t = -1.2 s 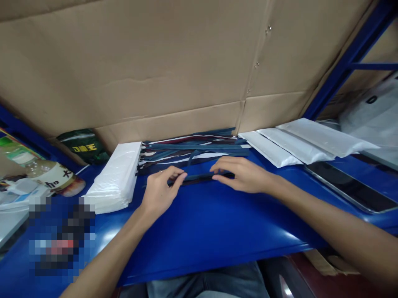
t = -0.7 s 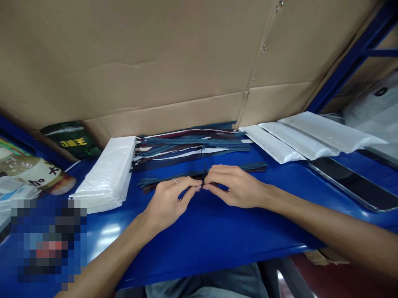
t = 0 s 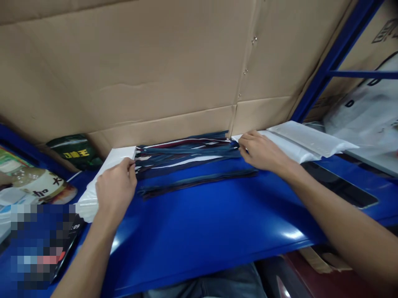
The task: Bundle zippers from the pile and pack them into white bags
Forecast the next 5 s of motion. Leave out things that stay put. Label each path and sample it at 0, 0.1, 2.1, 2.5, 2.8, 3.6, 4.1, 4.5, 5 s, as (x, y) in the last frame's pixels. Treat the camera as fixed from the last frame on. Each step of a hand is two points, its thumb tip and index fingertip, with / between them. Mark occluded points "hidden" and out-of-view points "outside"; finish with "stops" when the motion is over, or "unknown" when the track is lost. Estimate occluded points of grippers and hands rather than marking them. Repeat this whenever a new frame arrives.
teal zipper: (190, 159) (190, 158) (202, 180) hidden hidden hidden hidden hidden hidden
teal zipper: hidden hidden hidden (192, 153) (191, 153) (180, 163) (196, 170) (195, 163) (193, 161)
left hand: (133, 165)/(133, 162) (145, 167)/(144, 157) (145, 190)/(136, 200) (144, 172)/(142, 167) (146, 167)/(149, 162) (183, 175)/(185, 176) (199, 188)/(203, 188) (163, 170)/(165, 172) (153, 166)/(149, 160)
right hand: (242, 148)/(242, 151) (234, 155)/(236, 159) (257, 164)/(254, 162) (240, 161)/(245, 162) (234, 165)/(238, 165) (208, 188)/(204, 181) (205, 187)/(205, 191) (226, 155)/(224, 157) (235, 154)/(233, 156)

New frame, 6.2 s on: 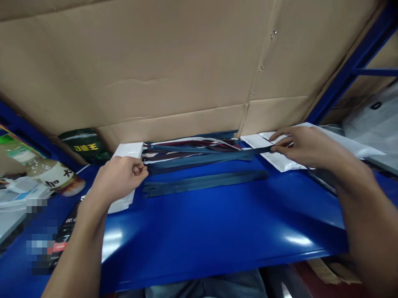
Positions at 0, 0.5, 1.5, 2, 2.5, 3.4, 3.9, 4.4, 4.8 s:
teal zipper: (208, 157) (206, 179) hidden hidden hidden hidden hidden hidden hidden
teal zipper: hidden (198, 152) (199, 149) (197, 165) (204, 165) (203, 172) (205, 176) (208, 182) hidden
left hand: (145, 172)/(141, 178) (149, 178)/(142, 183) (162, 147)/(163, 152) (214, 181)/(214, 184) (182, 169)/(184, 171) (212, 195)/(208, 195) (178, 180)/(175, 188) (147, 191)/(139, 197) (150, 167)/(153, 161)
right hand: (275, 150)/(267, 145) (260, 165)/(264, 161) (234, 164)/(235, 163) (214, 185)/(214, 189) (229, 167)/(231, 171) (217, 190)/(211, 191) (236, 177)/(227, 179) unknown

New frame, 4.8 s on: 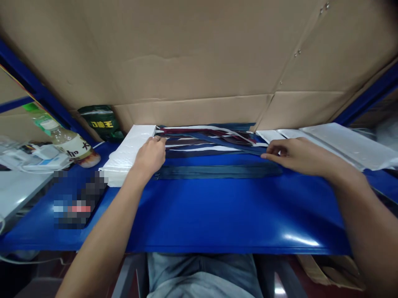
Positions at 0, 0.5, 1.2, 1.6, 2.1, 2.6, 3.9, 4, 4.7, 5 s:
dark brown zipper: (202, 145) (204, 145) (209, 154) (207, 155) (206, 164) (211, 161) (213, 152) (214, 155) (217, 163) (226, 140)
left hand: (162, 148)/(165, 143) (161, 146)/(164, 144) (213, 166)/(219, 151) (222, 169)/(227, 169) (211, 189)/(197, 187) (220, 179)/(215, 189) (176, 145)/(166, 134) (184, 148)/(176, 137) (204, 163)/(199, 167) (160, 151)/(156, 155)
right hand: (264, 156)/(269, 157) (255, 162)/(258, 162) (230, 173)/(225, 165) (228, 175)/(224, 168) (230, 180)/(228, 181) (223, 186)/(220, 183) (259, 145)/(261, 149) (252, 149)/(254, 152) (238, 163)/(229, 161) (300, 137)/(290, 130)

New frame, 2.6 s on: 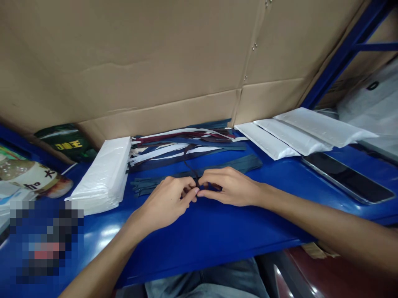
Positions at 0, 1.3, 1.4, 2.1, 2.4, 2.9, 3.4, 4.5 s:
dark brown zipper: (190, 168) (193, 158) (193, 161) (197, 168) (202, 143) (199, 172) hidden hidden
left hand: (198, 188)/(195, 200) (150, 158)/(137, 148) (158, 160)/(149, 150) (182, 173)/(178, 177) (133, 167)/(130, 173) (139, 183)/(130, 191) (186, 180)/(190, 166) (200, 183)/(195, 188)
right hand: (202, 195)/(201, 191) (234, 143)/(237, 147) (228, 148)/(231, 151) (214, 168)/(205, 167) (268, 130)/(259, 124) (257, 156)/(262, 153) (211, 176)/(200, 163) (206, 183)/(204, 182)

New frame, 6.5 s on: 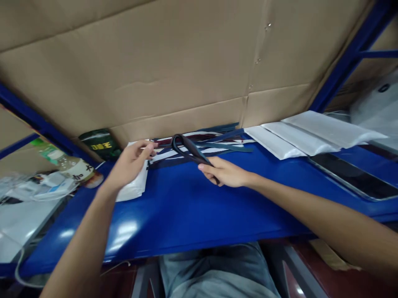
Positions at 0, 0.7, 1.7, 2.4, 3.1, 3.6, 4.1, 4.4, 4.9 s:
bundle of dark zippers: (195, 153) (192, 165) (237, 178) (223, 177) (218, 174) hidden hidden hidden hidden
white padded bag: (134, 174) (131, 165) (182, 175) (181, 178) (179, 182) (175, 185) (179, 184) (180, 182) (184, 182)
left hand: (154, 149)/(157, 149) (131, 178)/(129, 172) (204, 196)/(204, 163) (206, 189)/(208, 172) (206, 187)/(203, 172) (204, 189)/(201, 174) (212, 192)/(208, 174) (205, 178)/(203, 165) (209, 180)/(207, 165)
right hand: (197, 167)/(207, 175) (199, 176)/(209, 182) (241, 183)/(254, 183) (224, 183)/(236, 182) (229, 181)/(221, 170) (206, 186)/(204, 187) (206, 186)/(203, 186) (212, 170)/(210, 169) (213, 174)/(208, 167)

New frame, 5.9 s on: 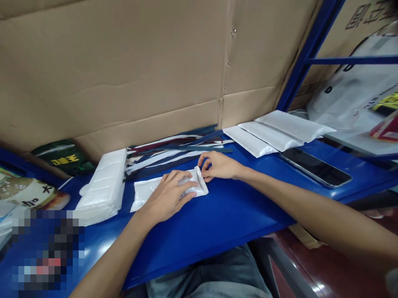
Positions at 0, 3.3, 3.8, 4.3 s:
white padded bag: (169, 189) (266, 139) stops

